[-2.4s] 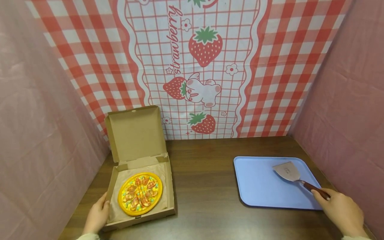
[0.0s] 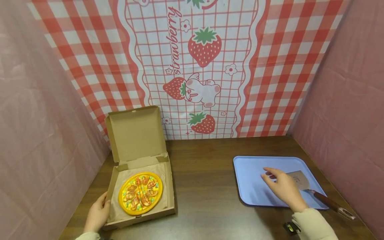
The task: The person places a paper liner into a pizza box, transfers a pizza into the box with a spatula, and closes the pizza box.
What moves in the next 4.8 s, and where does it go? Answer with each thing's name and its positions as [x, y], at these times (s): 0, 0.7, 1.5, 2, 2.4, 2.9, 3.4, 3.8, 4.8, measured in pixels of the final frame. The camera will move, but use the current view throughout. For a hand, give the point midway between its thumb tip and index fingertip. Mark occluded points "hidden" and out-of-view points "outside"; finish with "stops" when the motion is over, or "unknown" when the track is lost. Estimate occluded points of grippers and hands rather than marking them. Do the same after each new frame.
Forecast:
cardboard pizza box: [140, 175] [140, 175] [140, 175] [140, 175] [144, 175] [152, 173] [161, 171] [171, 171] [189, 170]
left hand: [113, 194] [112, 195] [113, 195] [112, 194] [116, 193] [125, 192] [137, 189] [146, 187] [165, 185]
right hand: [265, 171] [206, 169] [178, 178] [175, 182] [178, 182] [187, 182] [197, 181] [206, 182] [224, 184]

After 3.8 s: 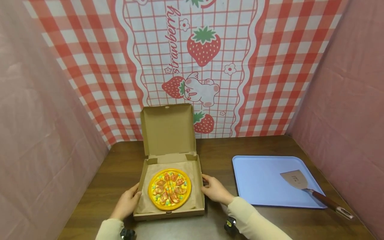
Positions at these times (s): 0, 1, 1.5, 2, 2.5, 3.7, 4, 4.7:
cardboard pizza box: [169, 170] [188, 170] [192, 170] stops
left hand: [144, 186] [163, 185] [168, 185] [167, 183] [165, 160] [173, 147] [173, 146] [171, 143]
right hand: [205, 181] [223, 183] [227, 184] [228, 180] [228, 152] [219, 146] [219, 146] [224, 142]

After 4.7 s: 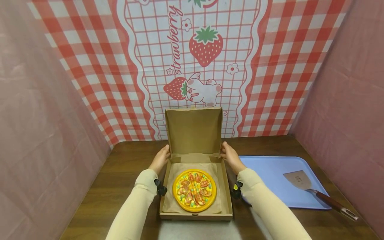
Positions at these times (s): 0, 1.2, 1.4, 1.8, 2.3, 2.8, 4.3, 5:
cardboard pizza box: [195, 170] [194, 176] [194, 177] [194, 181] [194, 186] stops
left hand: [173, 144] [167, 148] [166, 150] [167, 151] [167, 161] [166, 168] [172, 188] [173, 193]
right hand: [227, 142] [229, 144] [228, 146] [228, 150] [229, 155] [230, 161] [227, 188] [227, 193]

